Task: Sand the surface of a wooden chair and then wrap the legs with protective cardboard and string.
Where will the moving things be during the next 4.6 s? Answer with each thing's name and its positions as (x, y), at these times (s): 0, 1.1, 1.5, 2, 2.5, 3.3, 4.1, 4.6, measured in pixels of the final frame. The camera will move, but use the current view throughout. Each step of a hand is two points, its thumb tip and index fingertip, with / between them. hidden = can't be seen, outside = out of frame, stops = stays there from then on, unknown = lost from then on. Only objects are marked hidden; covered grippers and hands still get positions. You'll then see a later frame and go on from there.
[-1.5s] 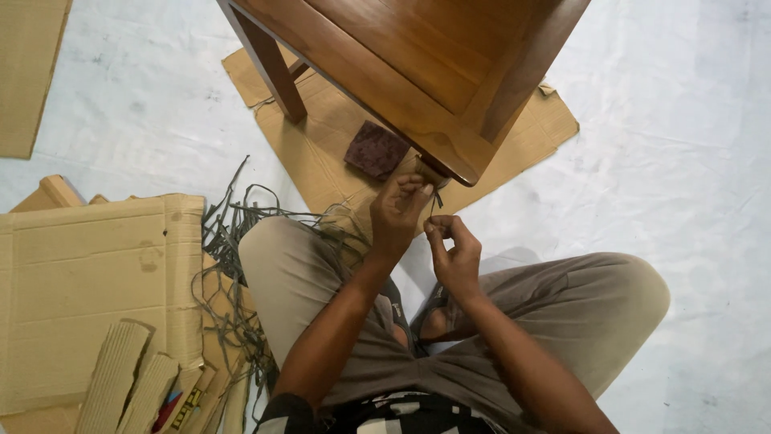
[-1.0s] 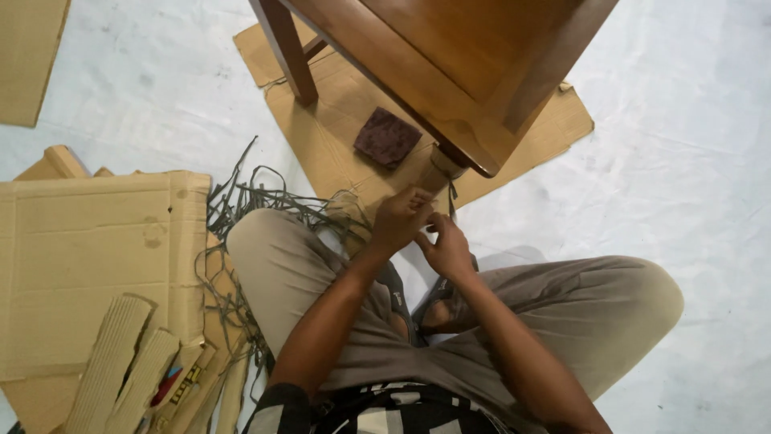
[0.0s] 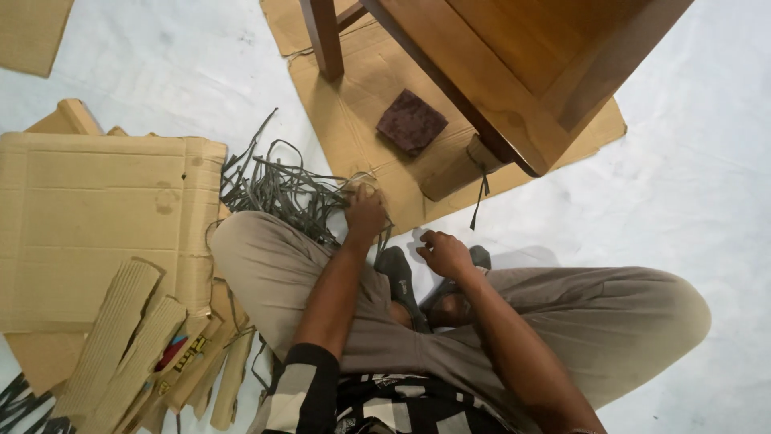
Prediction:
dark string tie (second): (365, 178) (364, 176) (358, 181) (448, 218) (511, 202) (501, 170) (462, 188) (466, 192)
left hand: (383, 209)/(377, 200) (377, 187)/(360, 172) (381, 186)/(372, 177) (455, 246)/(460, 238) (445, 200)/(445, 193) (454, 153)/(439, 163) (456, 183)/(455, 183) (466, 195)/(462, 193)
right hand: (422, 252)/(424, 242) (422, 248)/(423, 240) (425, 244)/(425, 237) (460, 201)/(454, 204) (524, 176)/(535, 170) (502, 161)/(504, 164) (476, 189)/(474, 192) (472, 186)/(475, 198)

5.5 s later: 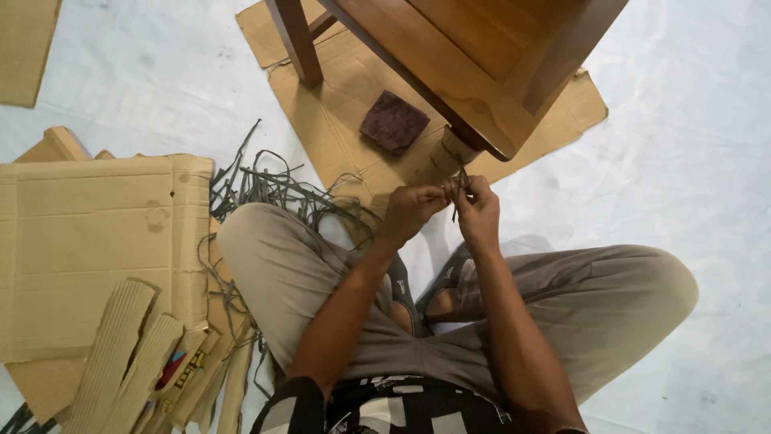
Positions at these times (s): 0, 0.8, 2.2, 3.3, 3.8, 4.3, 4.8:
dark string tie (second): (449, 189) (446, 182) (448, 182) stops
left hand: (448, 198)/(446, 193) (439, 187)/(436, 183) (444, 190)/(444, 180) (429, 179)/(433, 175) (436, 190)/(438, 185) (431, 168)/(437, 183) (436, 172)/(445, 178)
right hand: (448, 182)/(452, 191) (448, 185)/(450, 192) (452, 185)/(453, 189) (470, 182)/(471, 177) (450, 190)/(448, 182) (445, 180)/(449, 184) (450, 180)/(451, 188)

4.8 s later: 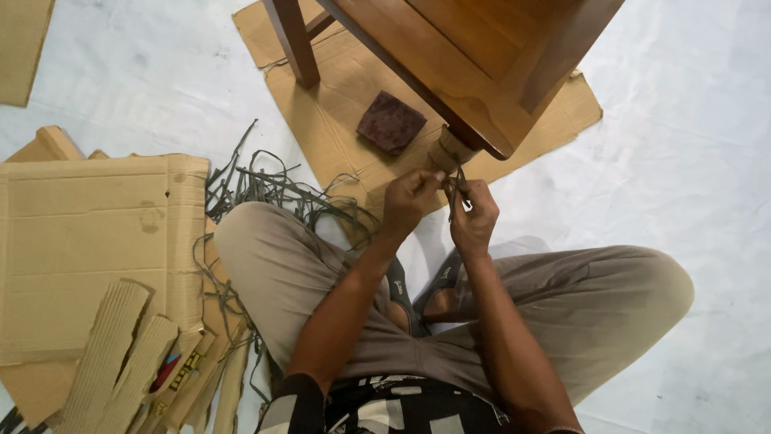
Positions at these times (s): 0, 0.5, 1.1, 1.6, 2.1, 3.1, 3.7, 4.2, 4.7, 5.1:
dark string tie (third): hidden hidden hidden hidden hidden hidden hidden (348, 175) (350, 181) (400, 182)
left hand: (435, 175)/(445, 181) (443, 181)/(443, 178) (439, 182)/(440, 178) (440, 183)/(442, 178) (437, 183)/(443, 177) (439, 174)/(441, 169) (412, 170)/(417, 162) (370, 195)/(365, 184) (342, 185)/(341, 177) (417, 197)/(421, 194)
right hand: (449, 182)/(451, 190) (452, 184)/(454, 188) (451, 181)/(449, 187) (453, 182)/(449, 188) (451, 184)/(447, 191) (451, 190)/(451, 194) (437, 193)/(444, 187) (418, 225)/(422, 220) (417, 226)/(423, 224) (439, 198)/(440, 191)

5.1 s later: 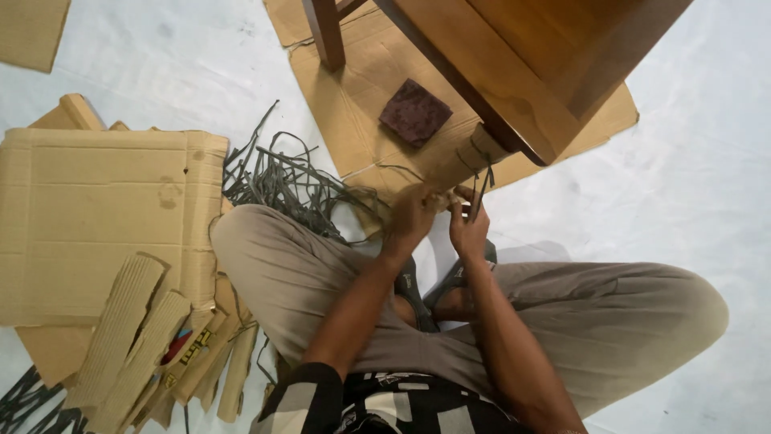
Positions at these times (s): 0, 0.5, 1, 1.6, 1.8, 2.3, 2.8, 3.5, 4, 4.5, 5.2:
dark string tie (third): (416, 180) (448, 192) (463, 187) (452, 215) (518, 198) (501, 179) (484, 163) (454, 178) (454, 183) (459, 188) (456, 190)
left hand: (432, 196)/(436, 193) (429, 196)/(427, 194) (423, 188)/(421, 187) (425, 195)/(425, 193) (408, 194)/(410, 184) (428, 160)/(432, 143) (443, 154)/(434, 153) (443, 179)/(439, 182) (451, 183)/(447, 186) (461, 183)/(456, 180) (456, 185)/(452, 181)
right hand: (454, 198)/(456, 191) (483, 188)/(480, 198) (517, 187)/(521, 187) (474, 201)/(475, 204) (519, 183)/(516, 190) (492, 144)/(493, 151) (488, 142)/(494, 158) (494, 180)/(488, 184) (466, 182)/(464, 187) (472, 182)/(467, 190) (459, 195)/(457, 198)

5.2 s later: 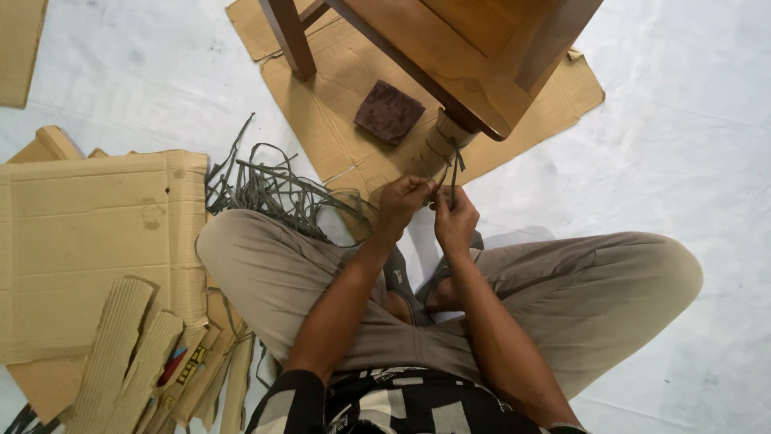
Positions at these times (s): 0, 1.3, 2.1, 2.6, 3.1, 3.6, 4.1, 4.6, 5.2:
left hand: (434, 183)/(431, 180) (427, 187)/(424, 186) (428, 193)/(427, 186) (424, 192)/(425, 182) (424, 189)/(424, 184) (422, 169)/(426, 172) (428, 179)/(429, 177) stops
right hand: (438, 192)/(436, 196) (431, 198)/(431, 204) (429, 189)/(432, 188) (438, 180)/(440, 179) (433, 185)/(436, 183) (437, 182)/(437, 184) (435, 183)/(437, 179) (433, 184)/(434, 180) (449, 176)/(454, 181)

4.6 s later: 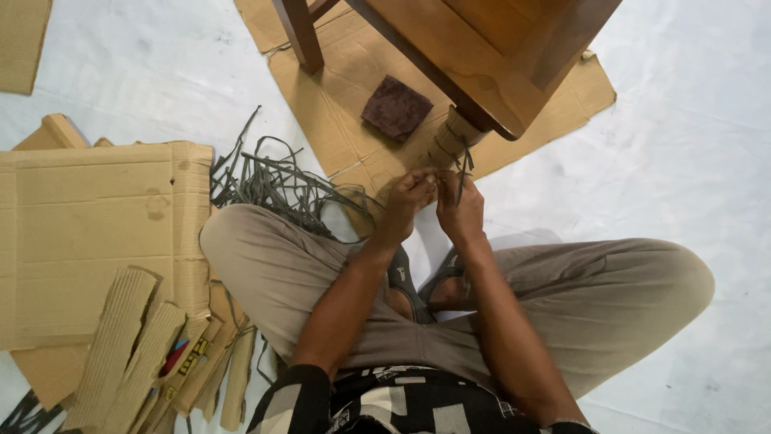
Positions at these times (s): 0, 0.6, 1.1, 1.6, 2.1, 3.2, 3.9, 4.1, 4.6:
left hand: (436, 177)/(436, 168) (432, 176)/(427, 178) (425, 172)/(422, 174) (432, 185)/(434, 182) (434, 174)/(433, 175) (436, 179)/(439, 173) (435, 180)/(439, 174) (437, 182)/(445, 177) (432, 179)/(437, 172)
right hand: (438, 183)/(439, 179) (455, 175)/(460, 179) (461, 171)/(465, 179) (442, 180)/(443, 176) (443, 179)/(442, 175) (442, 175)/(448, 179) (442, 181)/(442, 172) stops

